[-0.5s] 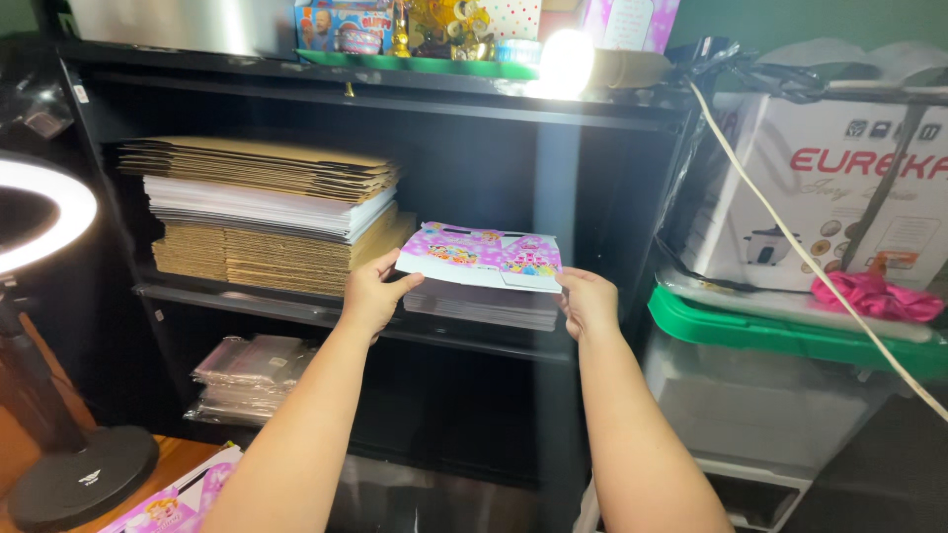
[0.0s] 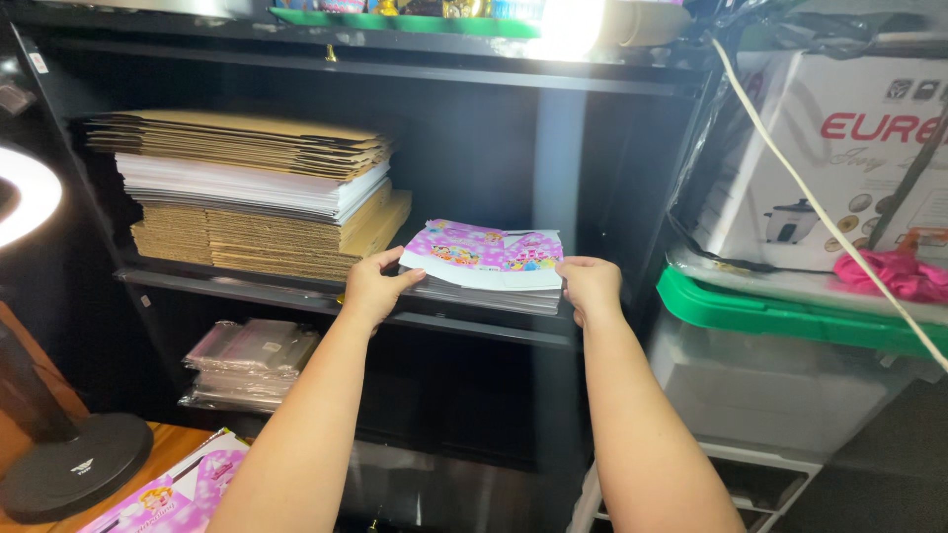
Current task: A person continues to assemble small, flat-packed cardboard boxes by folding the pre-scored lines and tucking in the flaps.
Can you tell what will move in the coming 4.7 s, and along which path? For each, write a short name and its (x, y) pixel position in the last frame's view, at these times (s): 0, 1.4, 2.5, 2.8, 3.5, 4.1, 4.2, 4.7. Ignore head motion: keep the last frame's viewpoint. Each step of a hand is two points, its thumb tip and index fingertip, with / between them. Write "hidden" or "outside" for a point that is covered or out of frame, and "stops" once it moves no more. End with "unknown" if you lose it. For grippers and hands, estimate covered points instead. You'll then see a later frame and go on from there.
pink princess-print flat box: (483, 255) (475, 254) (266, 350) stops
pink princess-print flat box: (175, 495) (175, 495) (175, 495) (175, 495) outside outside outside outside
left hand: (426, 271)/(401, 245) (421, 277)/(402, 253) outside outside outside outside outside outside
right hand: (553, 269)/(561, 263) (547, 268)/(560, 262) (282, 472)/(276, 470) outside outside stops

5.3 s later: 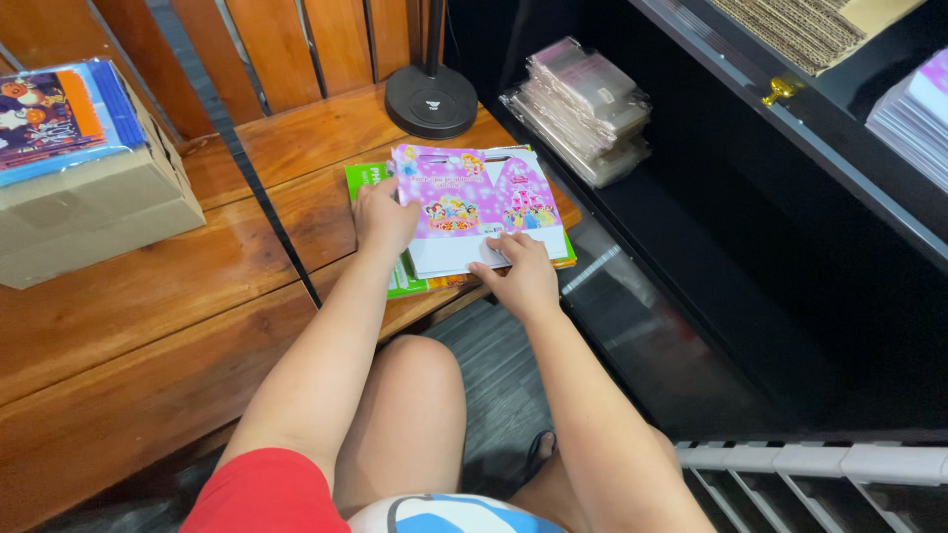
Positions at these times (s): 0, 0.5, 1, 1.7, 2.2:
left hand: (415, 203)/(395, 181) (426, 238)/(400, 204) (416, 235)/(398, 197) (418, 237)/(394, 208) (418, 240)/(396, 209)
right hand: (472, 268)/(489, 243) (489, 254)/(497, 240) (562, 229)/(575, 214) (547, 249)/(560, 229) (549, 249)/(562, 228)

